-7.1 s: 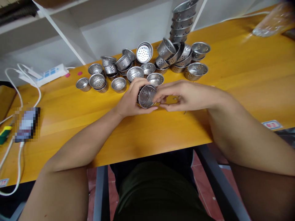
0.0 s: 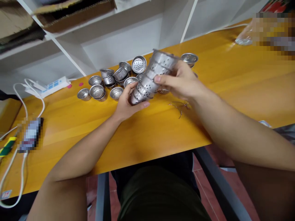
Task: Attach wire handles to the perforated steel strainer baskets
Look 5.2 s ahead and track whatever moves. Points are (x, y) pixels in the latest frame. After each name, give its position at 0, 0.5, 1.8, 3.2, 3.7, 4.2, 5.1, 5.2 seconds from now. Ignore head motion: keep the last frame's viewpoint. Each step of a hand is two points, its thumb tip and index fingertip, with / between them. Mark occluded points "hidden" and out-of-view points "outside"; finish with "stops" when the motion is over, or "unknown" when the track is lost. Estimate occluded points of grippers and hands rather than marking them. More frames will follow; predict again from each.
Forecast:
stack of steel strainer baskets: (143, 90) (142, 101) (57, 75) (66, 91) stops
perforated steel strainer basket: (164, 61) (157, 86) (186, 60) (170, 74) (169, 75) (167, 76) (149, 95) (149, 94)
perforated steel strainer basket: (158, 70) (151, 91) (177, 60) (162, 75) (162, 76) (159, 78) (144, 97) (143, 96)
perforated steel strainer basket: (153, 76) (147, 94) (166, 61) (153, 76) (152, 76) (151, 79) (139, 100) (138, 100)
left hand: (151, 104)/(139, 85) (146, 113)/(141, 101) (113, 78)/(94, 68) (99, 78)/(84, 77) (93, 101)/(92, 102) (110, 85)/(97, 80) (145, 107)/(142, 92) (147, 107)/(143, 94)
right hand: (148, 83)/(154, 66) (148, 106)/(143, 79) (163, 77)/(175, 51) (153, 91)/(158, 65) (153, 91)/(156, 63) (151, 92)/(153, 65) (141, 106)/(140, 90) (143, 106)/(140, 89)

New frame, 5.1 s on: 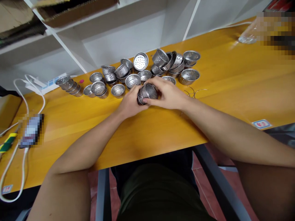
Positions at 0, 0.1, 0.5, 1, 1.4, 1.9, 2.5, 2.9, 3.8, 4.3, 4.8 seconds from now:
perforated steel strainer basket: (150, 92) (151, 91) (155, 89) (155, 87) (156, 84) (157, 80) (157, 78) (152, 89) (161, 89) (146, 89) (145, 83)
perforated steel strainer basket: (145, 95) (144, 94) (143, 95) (139, 90) (138, 89) (135, 85) (135, 85) (125, 84) stops
perforated steel strainer basket: (141, 97) (139, 97) (138, 99) (137, 96) (137, 94) (134, 91) (135, 92) (125, 90) stops
thin wire handle: hidden hidden hidden hidden hidden hidden hidden hidden (172, 105) (170, 99) (168, 93)
left hand: (146, 105)/(144, 89) (148, 105)/(144, 91) (149, 104)/(144, 90) (144, 97)/(137, 86) (144, 95)/(138, 84) (140, 93)/(132, 79) (144, 94)/(133, 73) (156, 102)/(146, 79) (165, 97)/(159, 83) (151, 94)/(145, 83) (150, 95)/(143, 74)
right hand: (142, 104)/(141, 87) (145, 104)/(142, 86) (150, 95)/(149, 84) (149, 92)/(149, 82) (148, 90)/(148, 78) (147, 89)/(148, 73) (146, 91)/(148, 62) (140, 104)/(140, 69) (172, 109)/(179, 107) (173, 101)/(176, 104) (165, 97)/(168, 97)

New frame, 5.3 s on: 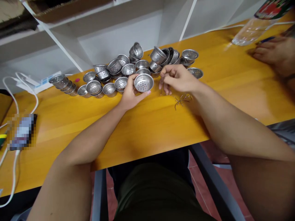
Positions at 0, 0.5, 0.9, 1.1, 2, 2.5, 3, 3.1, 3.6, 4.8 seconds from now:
perforated steel strainer basket: (144, 83) (145, 83) (144, 86) (143, 86) (146, 87) (147, 89) (148, 89) (148, 89) (148, 89) (145, 88)
thin wire handle: (162, 86) (159, 76) (156, 82) (157, 82) (156, 79) (154, 81) (153, 82) (153, 82) (152, 83) (149, 90)
left hand: (147, 96)/(140, 76) (147, 95)/(142, 78) (150, 98)/(142, 78) (149, 98)/(140, 79) (150, 99)/(144, 81) (151, 102)/(145, 82) (152, 102)/(147, 83) (152, 102)/(147, 83) (152, 101)/(147, 82) (152, 99)/(145, 78)
right hand: (158, 84)/(162, 79) (152, 76)/(155, 74) (151, 82)/(149, 83) (151, 80)/(150, 78) (150, 75)/(153, 78) (149, 80)/(148, 81) (147, 84)/(150, 84) (147, 84)/(150, 84) (149, 84)/(149, 83) (147, 98)/(152, 95)

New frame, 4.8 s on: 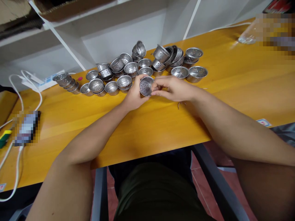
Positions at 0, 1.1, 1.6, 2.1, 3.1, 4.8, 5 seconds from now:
perforated steel strainer basket: (147, 87) (146, 85) (150, 79) (156, 82) stops
perforated steel strainer basket: (124, 82) (124, 82) (124, 82) (124, 81) (133, 84) (141, 85) (140, 85)
thin wire handle: (151, 88) (151, 85) (156, 81) hidden hidden hidden hidden
left hand: (154, 98)/(147, 77) (152, 93)/(144, 77) (150, 91)/(145, 73) (131, 87)/(121, 77) (136, 94)/(132, 78) (153, 94)/(140, 76) (152, 92)/(139, 76)
right hand: (149, 96)/(154, 94) (150, 94)/(149, 87) (155, 87)/(155, 87) (159, 88)/(157, 87) unknown

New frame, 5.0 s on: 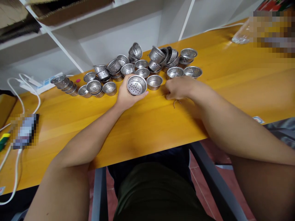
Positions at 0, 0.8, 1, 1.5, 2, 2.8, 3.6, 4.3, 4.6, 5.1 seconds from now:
perforated steel strainer basket: (137, 85) (142, 88) (140, 88) (143, 87) (144, 88) (145, 88) (140, 88) (142, 85) stops
thin wire handle: hidden (159, 80) (156, 78) (155, 84) (153, 83) (150, 84) (145, 88) (144, 85) stops
left hand: (149, 93)/(136, 77) (151, 97)/(143, 77) (151, 98)/(141, 78) (148, 101)/(142, 78) (149, 101)/(144, 79) (152, 104)/(145, 77) (148, 101)/(142, 79) (146, 96)/(143, 75) (145, 96)/(143, 74) (146, 95)/(140, 73)

